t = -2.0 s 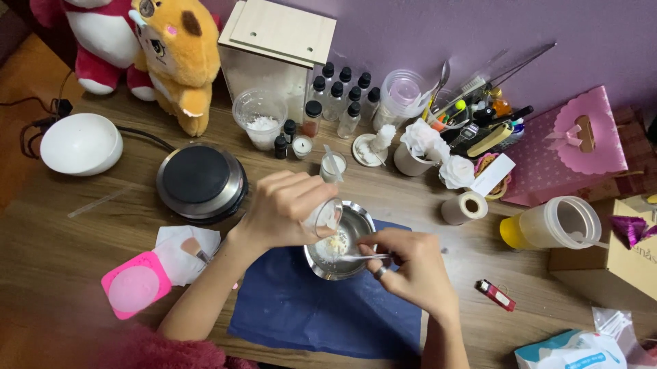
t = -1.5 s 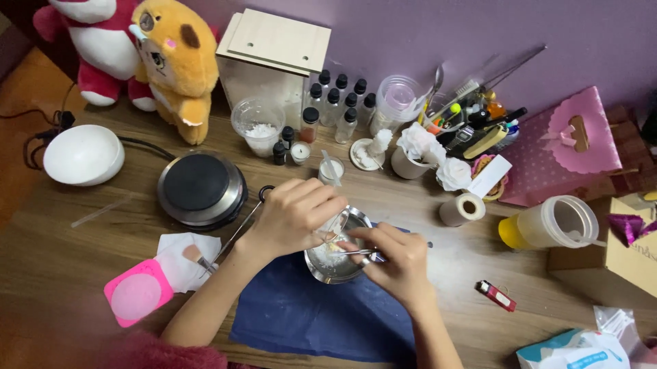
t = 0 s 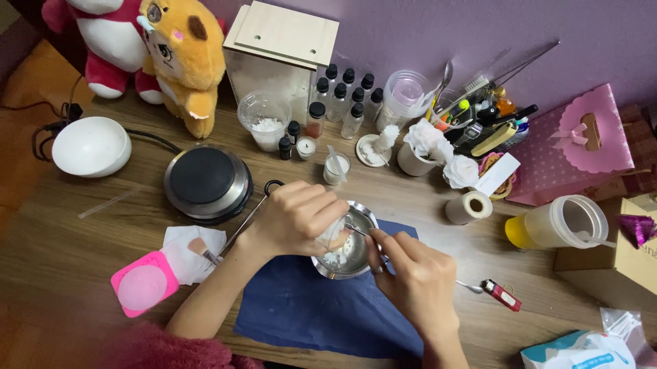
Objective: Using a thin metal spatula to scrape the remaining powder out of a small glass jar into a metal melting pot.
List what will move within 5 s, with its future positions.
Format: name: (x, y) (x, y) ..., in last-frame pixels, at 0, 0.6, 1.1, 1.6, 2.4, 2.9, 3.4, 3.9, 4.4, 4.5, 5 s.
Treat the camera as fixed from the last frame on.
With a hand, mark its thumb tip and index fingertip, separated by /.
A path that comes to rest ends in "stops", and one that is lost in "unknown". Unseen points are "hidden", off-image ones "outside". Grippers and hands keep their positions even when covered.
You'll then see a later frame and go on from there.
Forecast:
small glass jar: (328, 232) (328, 230) (337, 216) (335, 225) (331, 214) (337, 218) (337, 223) (340, 214) (342, 240) (344, 239) (335, 188)
thin metal spatula: (402, 254) (401, 252) (413, 244) (391, 256) (396, 256) (385, 258) (406, 253) (415, 260) (418, 258) (418, 258) (431, 237)
left hand: (352, 226)/(337, 212) (352, 226)/(340, 212) (356, 223)/(357, 195) (355, 218)/(350, 204) (353, 209)/(348, 195) (363, 220)/(350, 198) (356, 229)/(351, 200) (333, 229)/(349, 201) (348, 259)/(330, 238) (352, 258)/(334, 234) (328, 169)/(343, 169)
right hand: (371, 238)/(372, 234) (370, 237)/(368, 233) (395, 236)/(393, 229) (379, 250)/(379, 245) (387, 252)/(385, 247) (366, 242)/(364, 228) (383, 235)/(381, 222) (388, 239)/(385, 233) (406, 259)/(400, 249) (403, 259)/(398, 242) (422, 235)/(408, 220)

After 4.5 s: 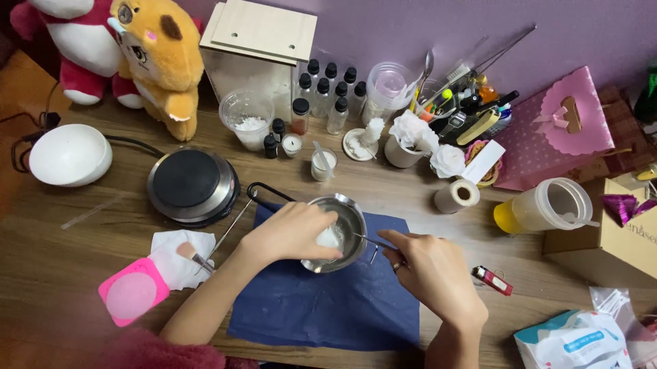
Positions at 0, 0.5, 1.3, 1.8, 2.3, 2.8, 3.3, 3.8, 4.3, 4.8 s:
small glass jar: (328, 237) (313, 186) (305, 186) (303, 186) (291, 188) (290, 193) (289, 193) (286, 194) (288, 193) (289, 189)
thin metal spatula: (402, 251) (410, 229) (356, 230) (358, 231) (348, 232) (339, 234) (336, 247) (318, 252) (320, 250) (326, 243)
left hand: (337, 256)/(318, 232) (304, 168)/(320, 167) (296, 159)/(306, 163) (293, 161)/(305, 164) (292, 163)/(299, 168) (293, 172)/(293, 170) (289, 174)/(293, 169) (285, 169)/(290, 170) (286, 173)/(290, 169) (294, 180)/(296, 175)
right hand: (388, 253)/(383, 236) (401, 228)/(387, 213) (355, 223)/(342, 209) (354, 222)/(347, 210) (349, 234)/(335, 215) (336, 238)/(327, 220) (330, 249)/(322, 231) (320, 251)/(308, 237) (319, 249)/(312, 239) (320, 239)/(325, 252)

